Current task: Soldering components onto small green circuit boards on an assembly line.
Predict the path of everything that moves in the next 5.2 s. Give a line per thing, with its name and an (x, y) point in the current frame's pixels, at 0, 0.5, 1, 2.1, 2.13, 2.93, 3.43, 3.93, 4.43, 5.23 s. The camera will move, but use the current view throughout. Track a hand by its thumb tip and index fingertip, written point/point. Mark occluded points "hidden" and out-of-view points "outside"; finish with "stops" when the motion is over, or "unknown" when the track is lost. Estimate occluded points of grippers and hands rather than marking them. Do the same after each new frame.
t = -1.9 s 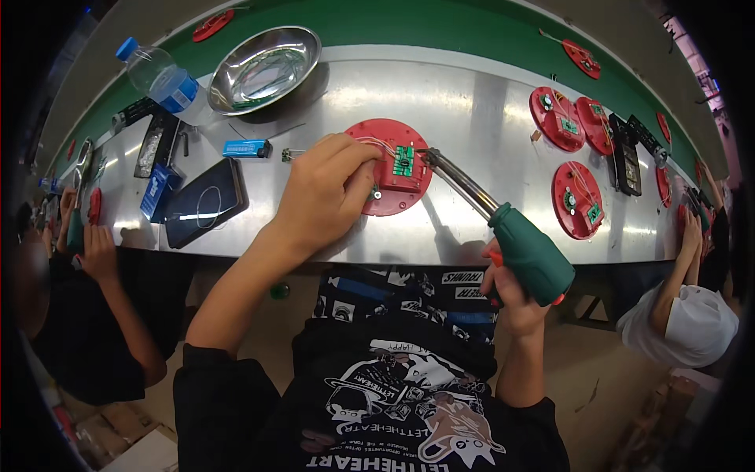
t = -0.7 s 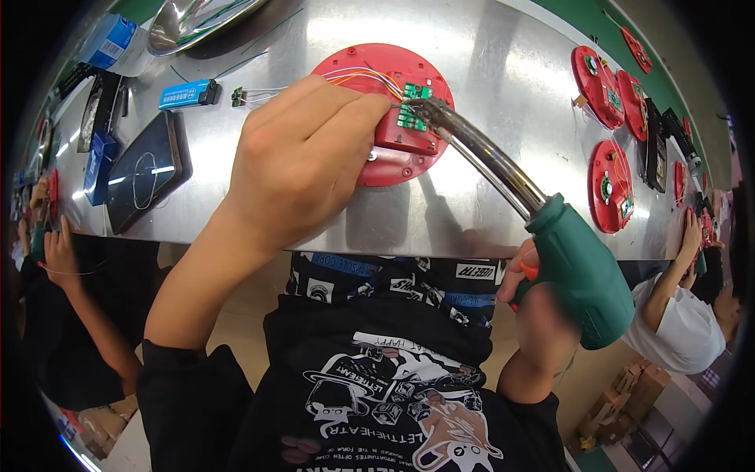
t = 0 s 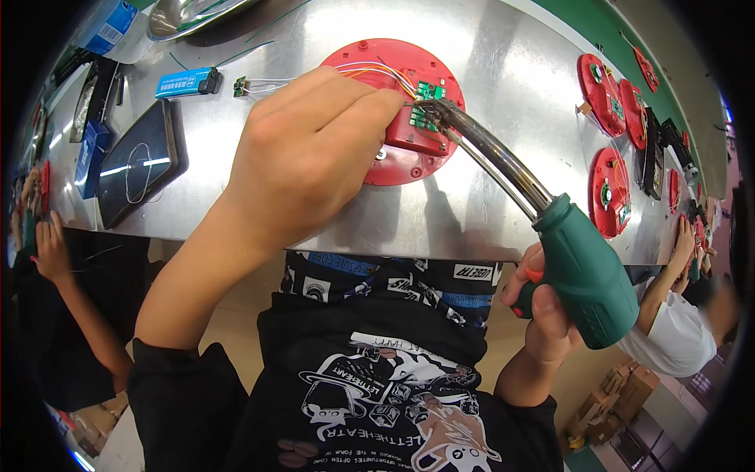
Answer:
green soldering gun: (572, 243) (584, 248) (570, 240) (574, 241) (575, 242) (541, 250) (547, 252) (539, 262) (539, 264) (578, 256)
red disc with circuit board: (390, 112) (392, 111) (398, 109) (414, 82) (420, 78) (414, 87) (403, 90) (401, 90) stops
left hand: (369, 115)/(396, 95) (368, 118)/(395, 98) (372, 116)/(396, 95) (369, 113)/(384, 94) (367, 107)/(380, 87) (378, 127)/(389, 115) (377, 129)/(390, 114) (378, 131)/(390, 118) (376, 137)/(389, 121) (374, 136)/(395, 115)
right hand: (531, 296)/(535, 254) (546, 296)/(547, 232) (539, 293)/(531, 246) (544, 287)/(548, 224) (545, 286)/(548, 225) (512, 289)/(516, 252) (514, 290)/(519, 251) (500, 295)/(513, 269) (496, 295)/(512, 270) (536, 285)/(537, 249)

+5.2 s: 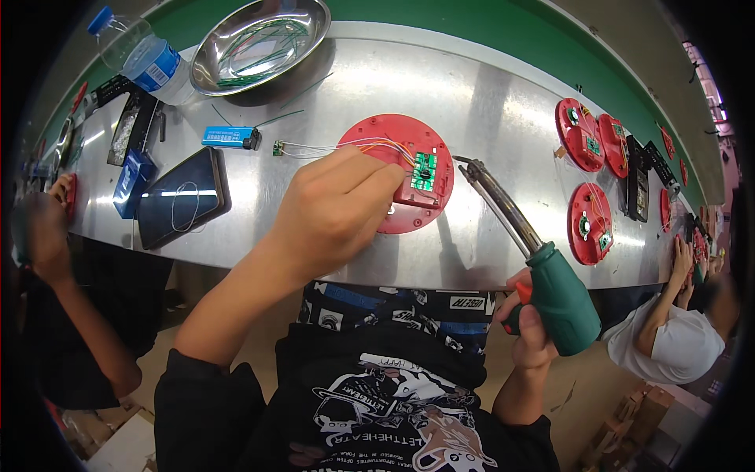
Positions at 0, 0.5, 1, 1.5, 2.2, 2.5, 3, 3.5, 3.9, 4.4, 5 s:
green soldering gun: (554, 281) (581, 267) (598, 265) (602, 268) (646, 275) (640, 288) (636, 294) (640, 277) (641, 270) stops
red disc with circuit board: (394, 173) (430, 172) (465, 174) (475, 186) (540, 154) (533, 42) outside stops
red disc with circuit board: outside outside outside outside outside outside (538, 34) (431, 119) (411, 103) (402, 136) (389, 186)
left hand: (382, 193)/(397, 177) (383, 192)/(394, 178) (378, 188)/(392, 174) (376, 186)/(387, 173) (408, 178)/(435, 115) outside (531, 33)/(534, 28) (371, 90)/(428, 92) (409, 79)/(404, 61) unknown
right hand: (517, 308)/(519, 279) (555, 295)/(560, 251) (575, 286)/(575, 250) (583, 286)/(578, 255) (629, 290)/(620, 262) (625, 297)/(620, 270) (622, 299)/(617, 273) (628, 280)/(616, 258) (630, 275)/(617, 255) stops

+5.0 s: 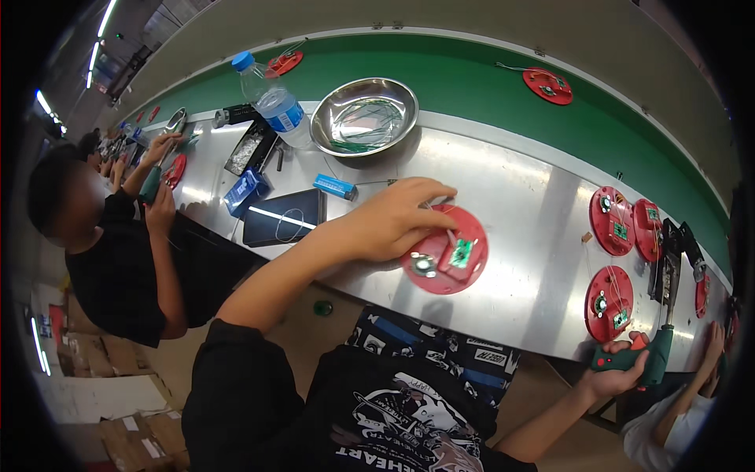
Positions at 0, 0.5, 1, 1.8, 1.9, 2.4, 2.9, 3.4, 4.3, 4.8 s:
green soldering gun: (659, 349) (659, 345) (659, 346) (658, 342) (659, 342) (660, 338) (660, 349) (527, 344) (530, 344) (534, 338)
red disc with circuit board: (445, 249) (419, 254) (419, 254) (419, 254) (419, 254) (419, 254) (443, 234) (437, 243) stops
thin green wire: hidden hidden hidden (359, 102) (363, 101) hidden hidden hidden (440, 242) (439, 243)
left hand: (428, 233)/(451, 226) (356, 136)/(364, 131) (354, 127)/(352, 127) (351, 107)/(357, 96) (352, 103)/(358, 92) (391, 197)/(401, 181) (440, 251)/(449, 213) (423, 250)/(433, 236) stops
right hand: (647, 351)/(637, 332) (647, 348)/(638, 330) (646, 349)/(639, 330) (648, 346)/(641, 327) (647, 347)/(640, 327) (647, 344)/(638, 323) (643, 363)/(637, 332) (499, 361)/(502, 346) (499, 361)/(506, 352) (502, 362)/(509, 346)

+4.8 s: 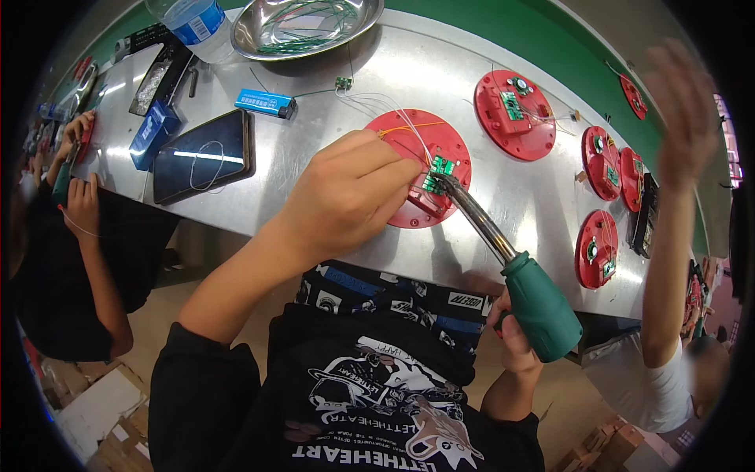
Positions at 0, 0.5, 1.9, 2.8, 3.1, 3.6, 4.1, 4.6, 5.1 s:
green soldering gun: (533, 291) (557, 297) (549, 289) (543, 292) (528, 298) (528, 302) (552, 304) (540, 293) (543, 292)
left hand: (409, 182)/(423, 168) (407, 179)/(425, 168) (404, 176)/(423, 165) (401, 165)/(421, 135) (409, 176)/(416, 168) (410, 182)/(415, 173) (414, 176)/(417, 169) stops
right hand: (498, 319)/(503, 299) (522, 327)/(526, 276) (517, 322)/(521, 275) (509, 312)/(513, 290) (495, 322)/(502, 297) (492, 328)/(500, 304) (518, 336)/(520, 290) (510, 330)/(510, 288) (516, 329)/(514, 291)

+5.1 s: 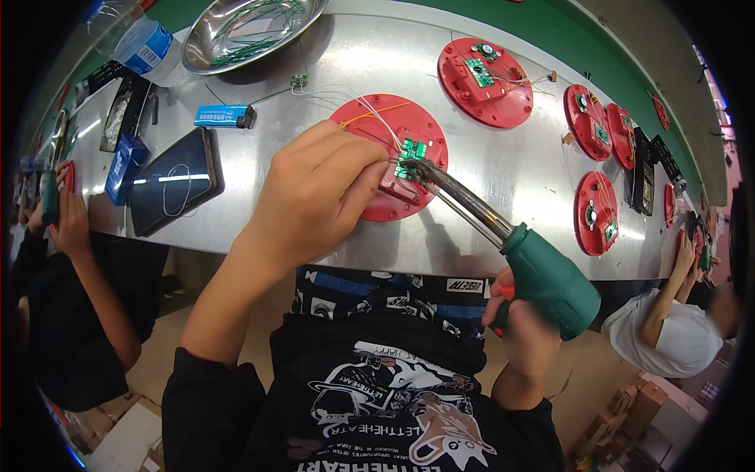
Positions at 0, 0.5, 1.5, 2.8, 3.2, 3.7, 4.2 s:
green soldering gun: (540, 267) (557, 271) (563, 270) (609, 275) (643, 286) (634, 288) (640, 281)
red disc with circuit board: (386, 157) (384, 157) (385, 158) (409, 153) outside outside outside
red disc with circuit board: hidden (578, 30) (578, 30) (578, 30) (578, 30) (582, 43) (454, 195)
left hand: (379, 164)/(380, 156) (378, 163)/(380, 154) (379, 166)/(382, 156) (373, 172)/(382, 121) (426, 9)/outside (581, 46)/(572, 26) (452, 179)/(467, 168)
right hand: (516, 311)/(509, 269) (528, 310)/(517, 270) (535, 309)/(531, 254) (588, 293)/(579, 261) (627, 292)/(621, 264) (624, 292)/(618, 267) (630, 285)/(622, 259)

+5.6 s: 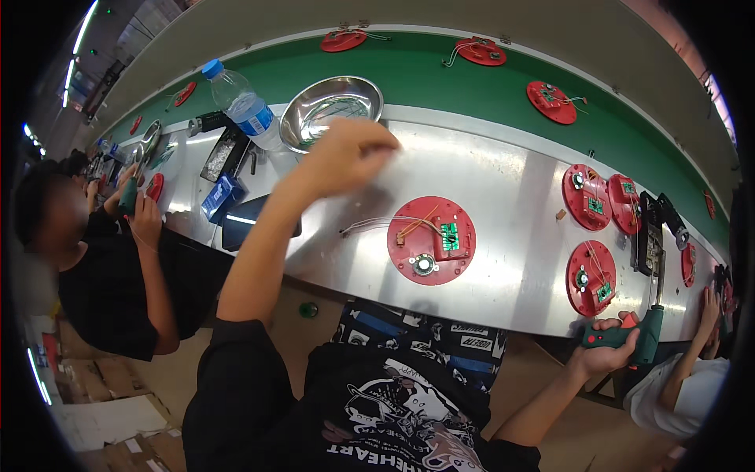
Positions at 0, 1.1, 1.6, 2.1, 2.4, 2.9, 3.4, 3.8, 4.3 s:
green soldering gun: (649, 330) (653, 323) (544, 322) (536, 324) (538, 325) (549, 320) (543, 318) (545, 314) (555, 316)
left hand: (376, 159)/(388, 150) (332, 104)/(337, 97) (424, 243)/(423, 238) (423, 250)/(424, 242) stops
right hand: (638, 330)/(626, 312) (638, 326)/(629, 304) (514, 344)/(520, 325) (506, 351)/(511, 329) (508, 352)/(512, 333) (518, 352)/(524, 312) (516, 350)/(519, 317) (522, 344)/(521, 316) (530, 345)/(539, 301)

